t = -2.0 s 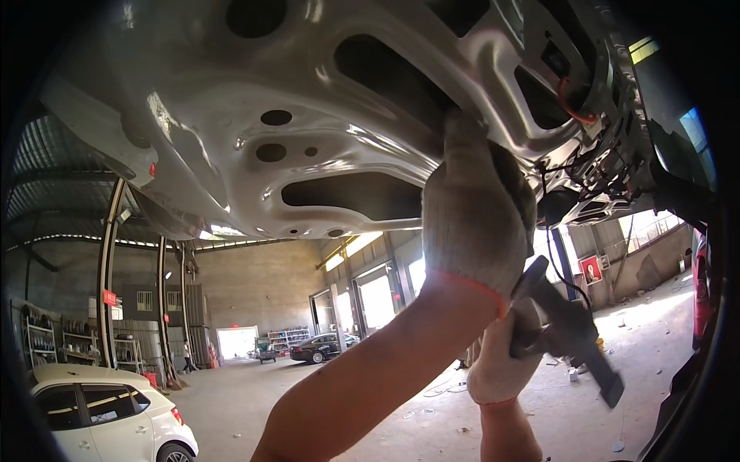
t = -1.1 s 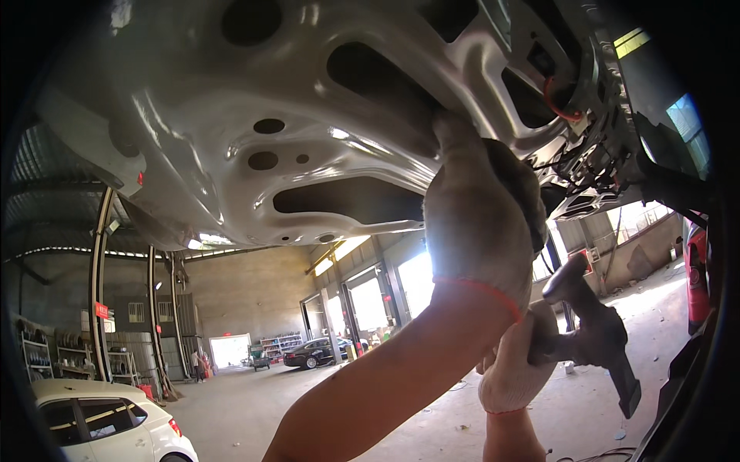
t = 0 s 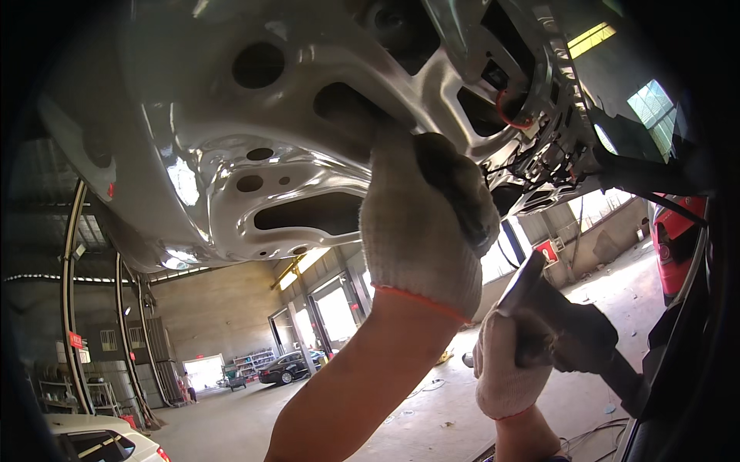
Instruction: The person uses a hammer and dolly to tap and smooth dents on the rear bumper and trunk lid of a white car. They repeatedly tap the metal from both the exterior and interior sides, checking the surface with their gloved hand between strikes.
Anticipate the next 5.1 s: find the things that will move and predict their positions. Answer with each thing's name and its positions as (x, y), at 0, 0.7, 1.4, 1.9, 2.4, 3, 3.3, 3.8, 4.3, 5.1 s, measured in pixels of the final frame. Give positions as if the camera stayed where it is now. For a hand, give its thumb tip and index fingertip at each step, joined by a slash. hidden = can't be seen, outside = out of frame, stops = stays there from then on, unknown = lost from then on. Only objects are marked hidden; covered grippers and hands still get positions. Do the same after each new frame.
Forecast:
metal body hammer: (561, 342) (551, 346) (562, 344) (562, 332) (573, 348) (554, 358) (551, 336) (571, 335) (553, 320) (550, 346)
flat steel chisel bar: (451, 185) (444, 183) (447, 176) (468, 181) (469, 186) (449, 182) (462, 191) (472, 193) (474, 189) (465, 196)
left hand: (408, 125)/(438, 146) (397, 115)/(444, 136) (405, 116)/(454, 146) (426, 120)/(465, 146) (427, 126)/(462, 163) (428, 122)/(465, 156) (409, 118)/(466, 148) (418, 123)/(477, 145) (428, 125)/(477, 154) (409, 116)/(466, 151)
right hand: (491, 317)/(494, 307) (487, 331)/(504, 300) (495, 307)/(475, 291) (491, 308)/(488, 291) (503, 312)/(511, 300) (496, 316)/(518, 280) (487, 311)/(509, 276) (511, 312)/(512, 293) (508, 315)/(507, 286) (466, 326)/(472, 310)

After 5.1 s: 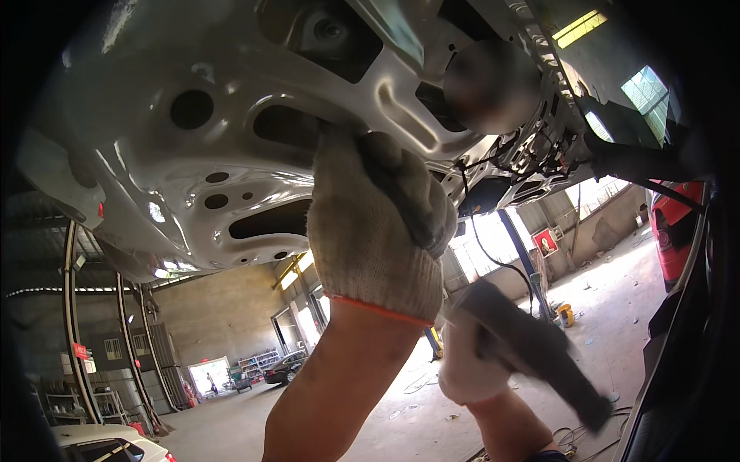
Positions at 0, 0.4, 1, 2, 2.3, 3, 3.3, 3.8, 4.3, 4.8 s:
metal body hammer: (520, 344) (526, 389) hidden hidden hidden hidden hidden hidden hidden hidden
flat steel chisel bar: (400, 196) (404, 257) hidden hidden hidden hidden hidden hidden hidden hidden
car tailgate with L6 badge: (376, 121) (376, 121) (376, 121) (376, 121) (376, 121) (376, 121) (376, 121) (376, 121) (376, 121) (353, 175)
left hand: (339, 117)/(395, 149) (388, 237)/(432, 302) outside outside outside outside outside outside outside outside
right hand: (430, 326)/(434, 310) (489, 369)/(476, 371) outside outside outside outside outside outside (260, 396)/(216, 361) (144, 277)/(140, 261)

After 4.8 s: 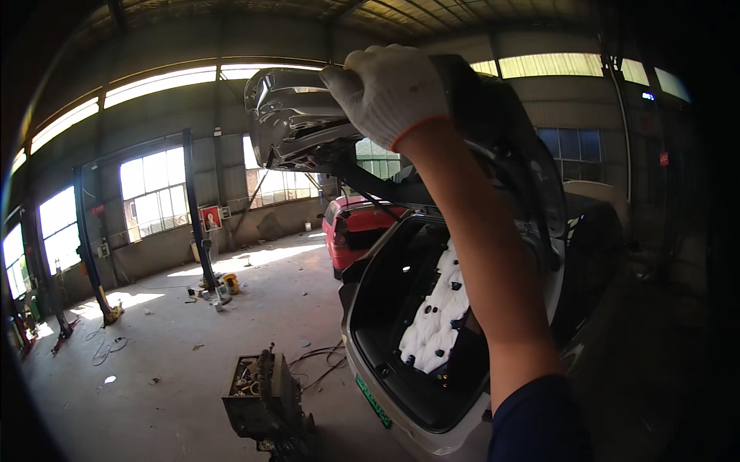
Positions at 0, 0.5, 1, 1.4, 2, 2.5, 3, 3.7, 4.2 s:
metal body hammer: hidden hidden outside outside outside outside outside (226, 420) (230, 418)
flat steel chisel bar: hidden hidden outside outside outside outside outside (228, 397) (251, 401)
car tailgate with L6 badge: (347, 121) (383, 136) (371, 144) (352, 152) (356, 177) (376, 187) (390, 235) (405, 295) (421, 384)
left hand: outside outside outside outside outside outside outside (227, 417)/(239, 423) (238, 418)/(251, 426)
right hand: (327, 69)/(364, 81) (331, 89)/(359, 88) (316, 118)/(341, 93) (312, 128)/(332, 98) (335, 217)/(326, 189) (333, 276)/(313, 250) (338, 351)/(320, 321) (327, 432)/(331, 413) (260, 432)/(260, 421)

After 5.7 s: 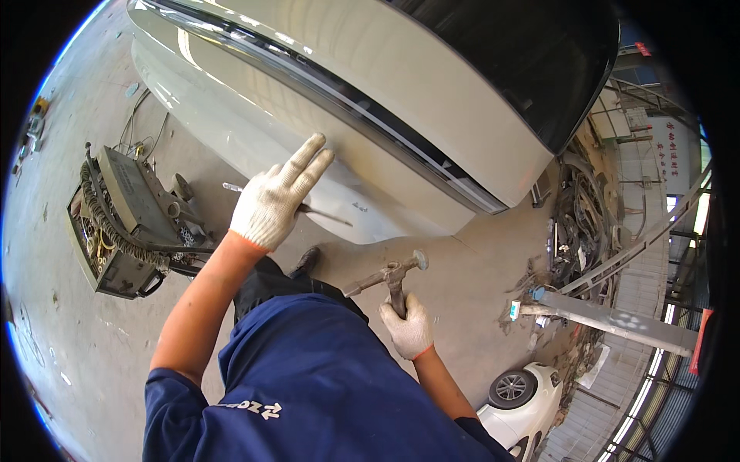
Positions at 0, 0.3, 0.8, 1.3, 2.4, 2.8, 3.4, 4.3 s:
metal body hammer: (395, 290) (401, 276) (389, 265) (337, 230) (345, 175) (349, 180) (350, 187) (357, 176)
flat steel chisel bar: (298, 207) (306, 189) (298, 157) (276, 149) (261, 84) stops
left hand: (286, 197)/(326, 156) (297, 181)/(337, 150) (302, 146)/(339, 148) (275, 127)/(282, 135) (253, 91)/(247, 106) (254, 93)/(248, 106) (257, 94)/(251, 107) (258, 96)/(254, 109)
right hand: (382, 306)/(390, 310) (393, 288)/(394, 292) (375, 267)/(377, 264) (322, 221)/(318, 225) (323, 153)/(339, 185) (331, 156)/(349, 189) (331, 162)/(348, 193) (335, 160)/(358, 187)

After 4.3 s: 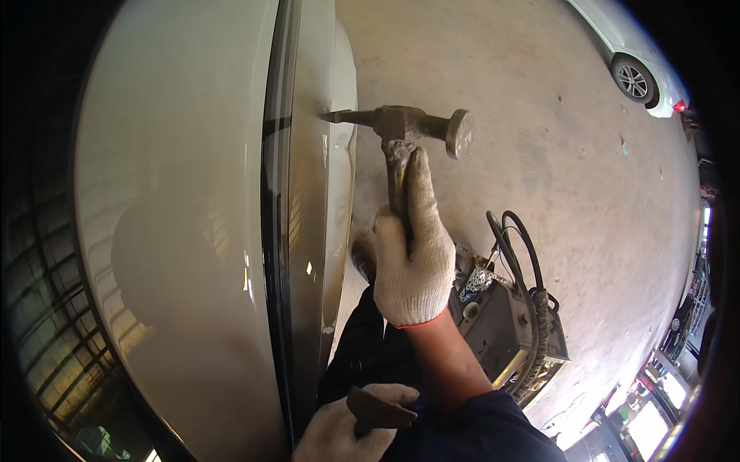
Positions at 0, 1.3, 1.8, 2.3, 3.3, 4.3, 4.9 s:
metal body hammer: (398, 162) (397, 165) (406, 165) (393, 160) (402, 166) (407, 204) (542, 272)
flat steel chisel bar: (377, 413) (374, 414) (372, 411) (371, 409) (374, 412) (362, 411) (523, 283)
left hand: (397, 410)/(409, 394) (389, 413)/(406, 399) (395, 408)/(409, 396) (393, 407)/(406, 394) (397, 409)/(409, 397) (388, 404)/(404, 393) (544, 322)/(533, 234)
right hand: (389, 214)/(422, 151) (385, 215)/(422, 156) (387, 217)/(424, 159) (383, 216)/(417, 155) (394, 218)/(417, 157) (390, 247)/(413, 203) (516, 321)/(477, 266)

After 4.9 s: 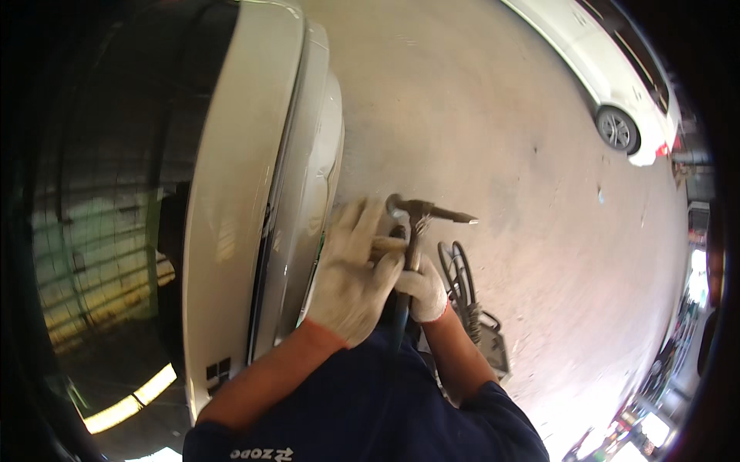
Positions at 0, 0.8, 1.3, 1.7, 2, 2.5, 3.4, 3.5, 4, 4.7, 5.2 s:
metal body hammer: (414, 248) (530, 106) (486, 58) (443, 36) (435, 54) (427, 61) (389, 142) (393, 155) (402, 135) (391, 155) (346, 192)
flat steel chisel bar: (388, 245) (511, 94) (485, 74) (450, 50) (445, 69) (440, 75) (418, 164) (418, 173) (379, 238) (346, 240) (311, 291)
left hand: (393, 260)/(379, 210) (328, 217)/(299, 193) (338, 180)/(302, 176) (313, 202)/(280, 226) (314, 154)/(281, 170) (304, 199)/(275, 225) (430, 191)/(403, 174) (417, 198)/(408, 190) (386, 232)/(332, 241) (371, 251)/(344, 228) (334, 313)/(332, 299)
right hand: (392, 274)/(373, 243) (510, 93)/(511, 98) (488, 72)/(494, 73) (449, 45)/(455, 46) (444, 61)/(449, 58) (437, 70)/(444, 65) (412, 138)/(410, 138) (414, 152)/(415, 153) (415, 136)/(421, 140) (402, 169)/(393, 152) (345, 212)/(356, 188)

